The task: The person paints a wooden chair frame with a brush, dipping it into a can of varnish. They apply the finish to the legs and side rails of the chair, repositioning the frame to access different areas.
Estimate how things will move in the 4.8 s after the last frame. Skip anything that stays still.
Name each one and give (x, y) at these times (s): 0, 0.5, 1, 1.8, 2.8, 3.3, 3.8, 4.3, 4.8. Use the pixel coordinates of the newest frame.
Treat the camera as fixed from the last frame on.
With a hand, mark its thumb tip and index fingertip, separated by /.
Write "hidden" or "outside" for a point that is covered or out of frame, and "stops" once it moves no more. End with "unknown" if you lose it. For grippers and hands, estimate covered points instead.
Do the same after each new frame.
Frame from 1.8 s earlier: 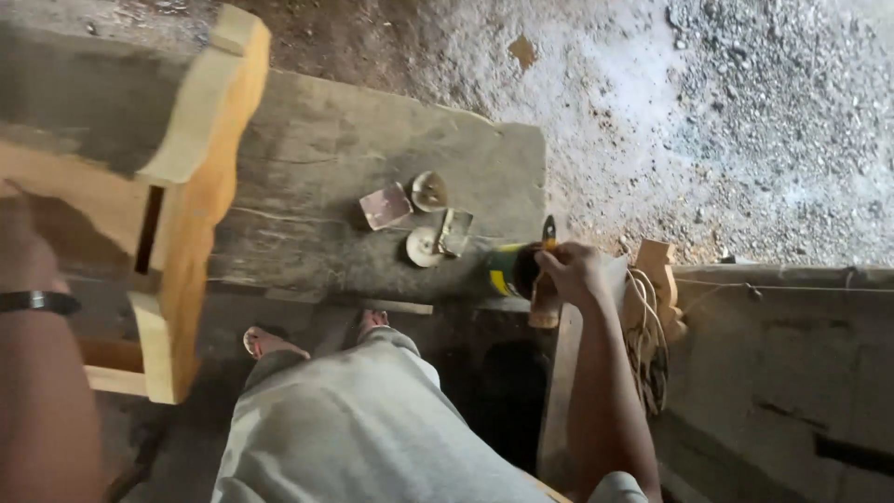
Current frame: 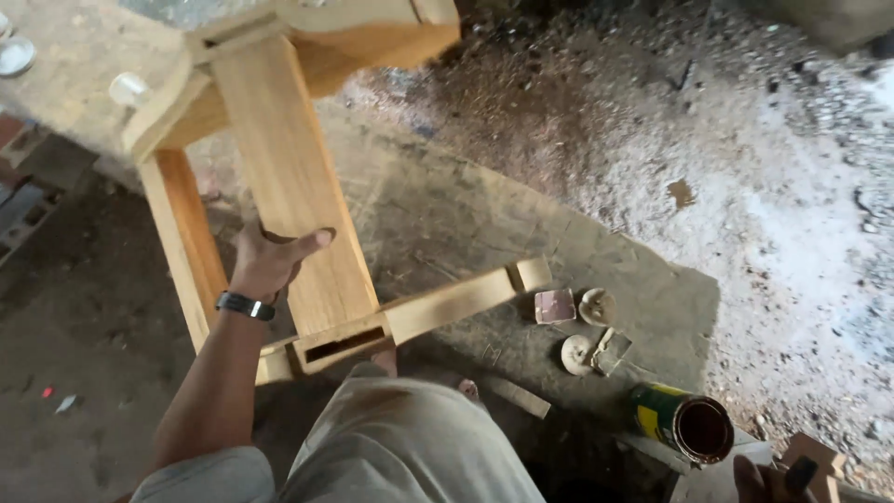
wooden chair frame: (286, 189) (397, 205) (421, 207) (418, 232) stops
yellow-handled paintbrush: hidden hidden hidden outside (806, 466) (794, 458) (788, 496) (587, 403) (532, 389)
left hand: (334, 232)/(305, 246) (424, 250)/(387, 221) (424, 249)/(427, 241) (660, 446)/(677, 350) (705, 456)/(722, 406) (675, 433)/(705, 398) (607, 382)/(613, 333) (307, 284)/(294, 277) (325, 283)/(315, 264)

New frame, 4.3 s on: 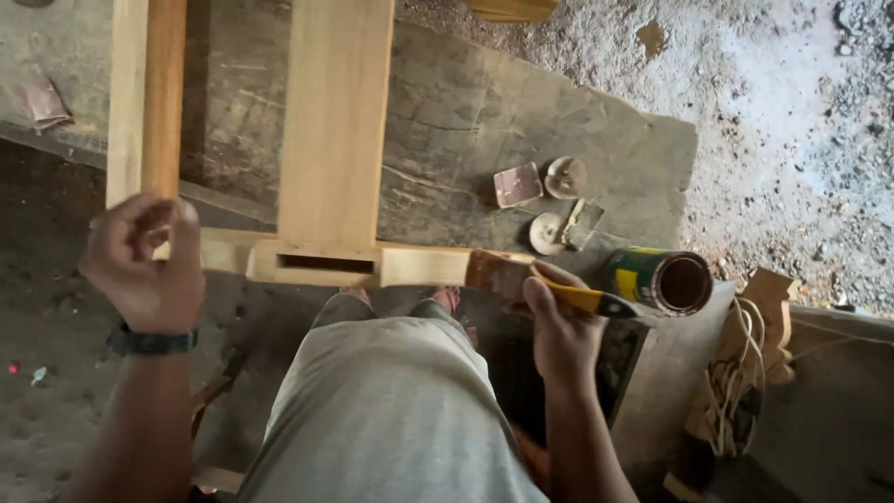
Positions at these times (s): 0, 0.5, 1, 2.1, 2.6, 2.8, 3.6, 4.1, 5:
yellow-handled paintbrush: (556, 288) (491, 280) (466, 278) (475, 280) (457, 268) (485, 288) (484, 280) (480, 281) (393, 312)
left hand: (181, 204)/(162, 197) (219, 200)/(198, 177) (198, 196)/(180, 174) (227, 197)/(216, 176) (232, 200)/(221, 180) stops
right hand: (536, 281)/(536, 266) (477, 274)/(489, 268) (448, 269)/(455, 260) (452, 266)/(459, 257) (447, 261)/(451, 257) (469, 283)/(472, 280) (471, 278)/(484, 269) (450, 271)/(460, 260) (398, 314)/(406, 284)

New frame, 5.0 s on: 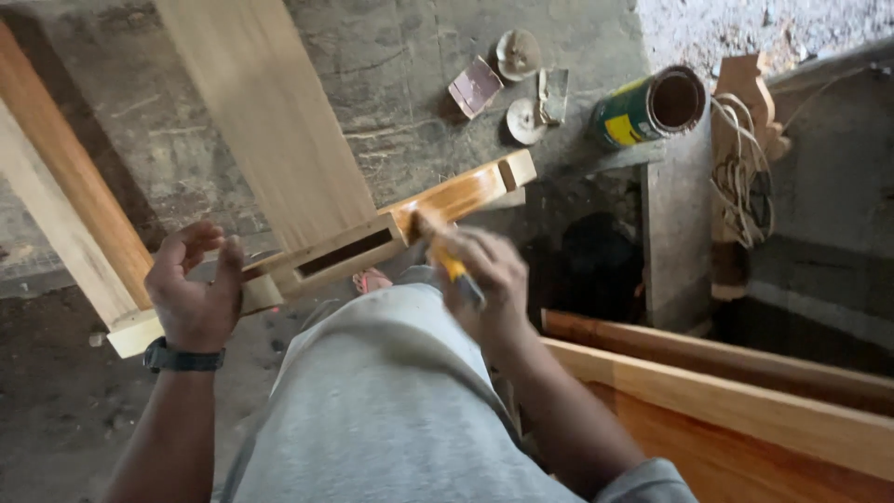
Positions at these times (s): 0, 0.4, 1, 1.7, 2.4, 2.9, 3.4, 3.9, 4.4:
yellow-handled paintbrush: (447, 260) (468, 257) (494, 202) (546, 177) (558, 169) (557, 160) (554, 160) (547, 183) (553, 183)
right hand: (452, 260)/(446, 227) (443, 254)/(445, 238) (477, 200)/(473, 188) (522, 177)/(524, 166) (523, 174)/(529, 163) (533, 162)/(539, 150) (529, 162)/(534, 150) (523, 186)/(545, 179) (532, 178)/(544, 165)

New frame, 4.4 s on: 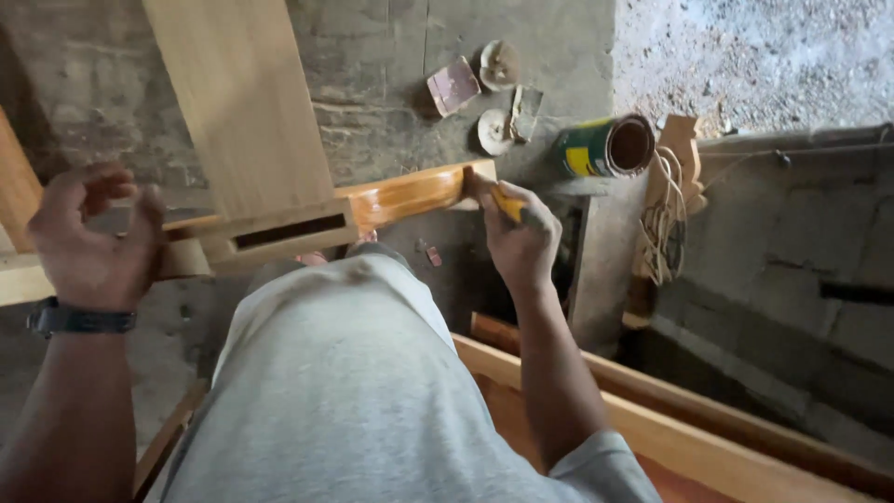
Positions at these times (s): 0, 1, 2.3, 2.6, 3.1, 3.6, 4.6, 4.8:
yellow-handled paintbrush: (508, 204) (514, 236) (524, 166) (474, 160) (426, 151) (441, 130) (456, 247) (470, 248)
left hand: (151, 186)/(123, 171) (158, 180)/(127, 168) (150, 192)/(133, 172) (158, 172)/(143, 160) (157, 172)/(141, 159) (158, 175)/(145, 161) (174, 178)/(155, 172) (172, 182)/(154, 177)
right hand: (490, 195)/(503, 185) (494, 223)/(501, 207) (498, 165)/(509, 157) (444, 164)/(458, 152) (414, 152)/(422, 151) (414, 136)/(421, 136) (434, 248)/(452, 237) (463, 236)/(466, 236)

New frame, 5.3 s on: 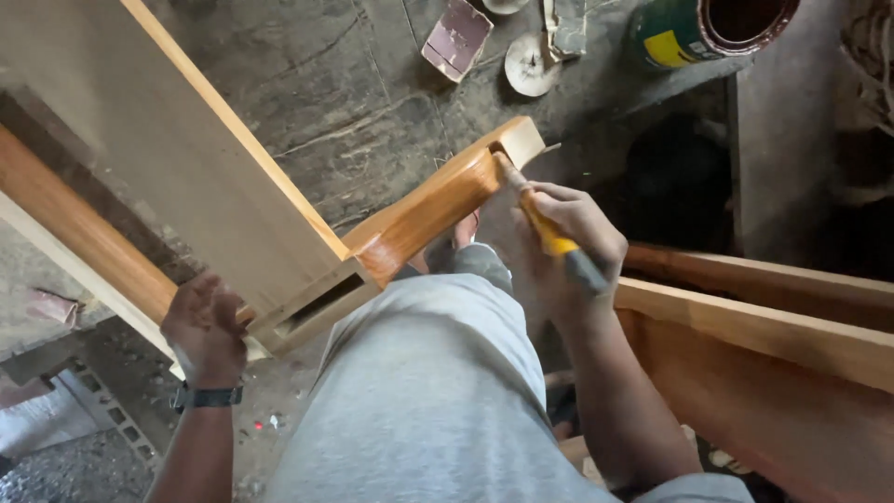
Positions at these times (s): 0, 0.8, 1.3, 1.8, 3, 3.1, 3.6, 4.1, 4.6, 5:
yellow-handled paintbrush: (545, 224) (397, 185) (479, 124) (570, 156) (562, 183) (625, 137) (607, 130) (614, 102) (616, 80) (620, 137)
left hand: (227, 294)/(219, 281) (221, 289)/(211, 275) (224, 288)/(213, 275) (225, 286)/(213, 276) (202, 292)/(198, 289) stops
right hand: (503, 225)/(518, 220) (372, 215)/(379, 190) (453, 151)/(463, 141) (537, 156)/(548, 146) (535, 200)/(533, 189) (577, 144)/(586, 134) (585, 126)/(582, 121) (586, 114)/(585, 119) (584, 103)/(576, 106) (605, 127)/(600, 123)

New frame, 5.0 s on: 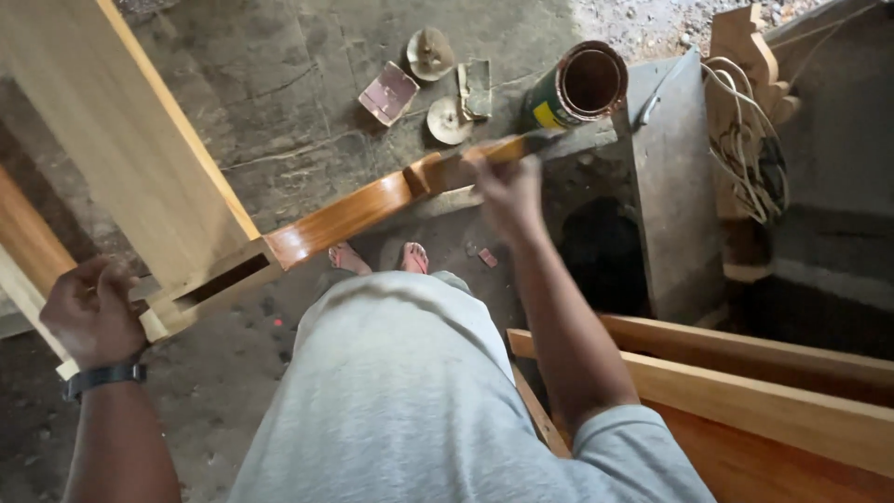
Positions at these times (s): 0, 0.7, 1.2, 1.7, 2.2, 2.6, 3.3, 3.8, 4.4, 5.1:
yellow-handled paintbrush: (492, 156) (510, 169) (429, 177) (474, 146) (495, 151) (450, 142) (489, 155) (477, 129) (453, 113) (396, 138)
left hand: (112, 265)/(111, 261) (117, 269)/(117, 260) (113, 271)/(127, 268) (107, 266)/(105, 265) (110, 271)/(115, 267) (112, 267)/(110, 268) (128, 256)/(110, 252) (133, 261)/(122, 252) (130, 264)/(111, 256) (119, 257)/(112, 259)
right hand: (479, 147)/(477, 144) (486, 162)/(487, 157) (421, 173)/(424, 167) (452, 151)/(454, 153) (464, 153)/(472, 157) (429, 151)/(438, 154) (469, 157)/(474, 149) (453, 132)/(458, 135) (431, 119)/(438, 122) (376, 146)/(391, 141)

